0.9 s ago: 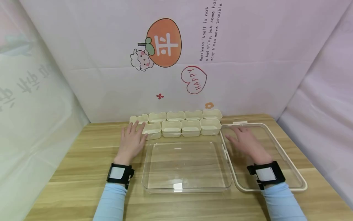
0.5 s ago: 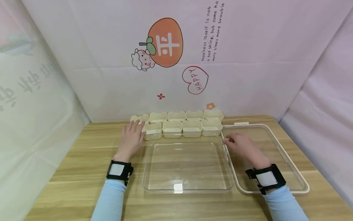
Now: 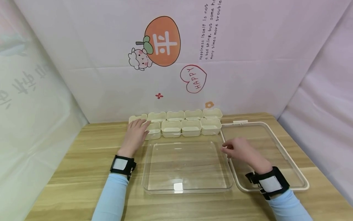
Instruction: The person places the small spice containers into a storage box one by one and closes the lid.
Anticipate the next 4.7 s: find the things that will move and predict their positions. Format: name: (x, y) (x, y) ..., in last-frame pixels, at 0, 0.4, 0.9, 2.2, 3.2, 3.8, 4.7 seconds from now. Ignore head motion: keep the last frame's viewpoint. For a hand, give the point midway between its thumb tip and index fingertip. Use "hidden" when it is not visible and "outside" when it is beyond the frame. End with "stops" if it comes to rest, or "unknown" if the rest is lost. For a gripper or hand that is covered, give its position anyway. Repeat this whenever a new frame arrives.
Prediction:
left hand: (153, 127) (153, 130) (152, 134) (150, 133) (148, 128) (151, 129) (155, 139)

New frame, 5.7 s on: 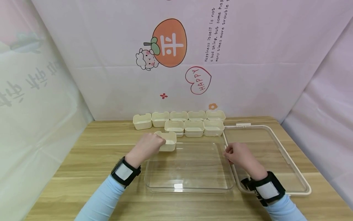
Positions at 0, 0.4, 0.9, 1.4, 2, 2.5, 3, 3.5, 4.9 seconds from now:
left hand: (162, 144) (163, 146) (163, 147) (161, 147) (161, 147) (160, 147) (163, 148) (167, 141) (169, 128)

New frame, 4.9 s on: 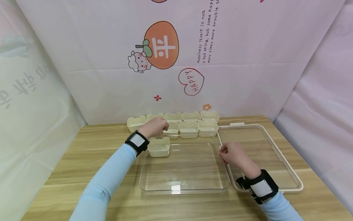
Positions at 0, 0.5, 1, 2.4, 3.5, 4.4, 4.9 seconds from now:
small cream spice container: (171, 130) (171, 130) (171, 131) (170, 125) (177, 131) (183, 137) (184, 141)
left hand: (163, 130) (163, 129) (164, 128) (163, 129) (169, 136) (176, 143) (177, 145)

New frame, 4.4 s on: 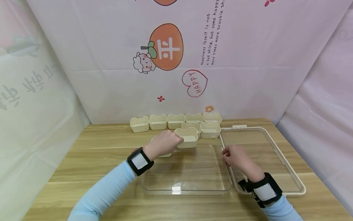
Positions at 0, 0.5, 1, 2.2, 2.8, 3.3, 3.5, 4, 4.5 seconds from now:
small cream spice container: (186, 138) (186, 142) (187, 145) (185, 147) stops

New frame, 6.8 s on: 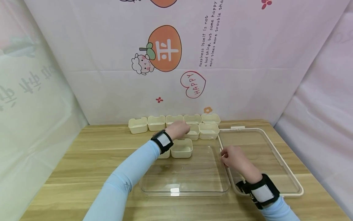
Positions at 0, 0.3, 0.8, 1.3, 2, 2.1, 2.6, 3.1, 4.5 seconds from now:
small cream spice container: (191, 132) (192, 132) (192, 132) (191, 132) (190, 131) (190, 130) (190, 127) (194, 126) (206, 135)
left hand: (186, 132) (186, 132) (187, 133) (186, 133) (184, 130) (184, 130) (185, 128) (190, 128) (199, 138)

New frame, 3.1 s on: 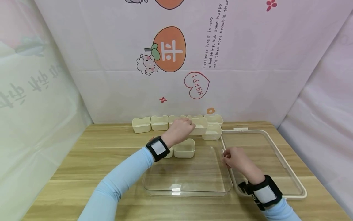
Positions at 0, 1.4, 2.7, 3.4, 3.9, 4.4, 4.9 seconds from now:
small cream spice container: (197, 126) (209, 135) (211, 145) (211, 146) stops
left hand: (193, 128) (202, 138) (204, 146) (203, 148) (203, 150) stops

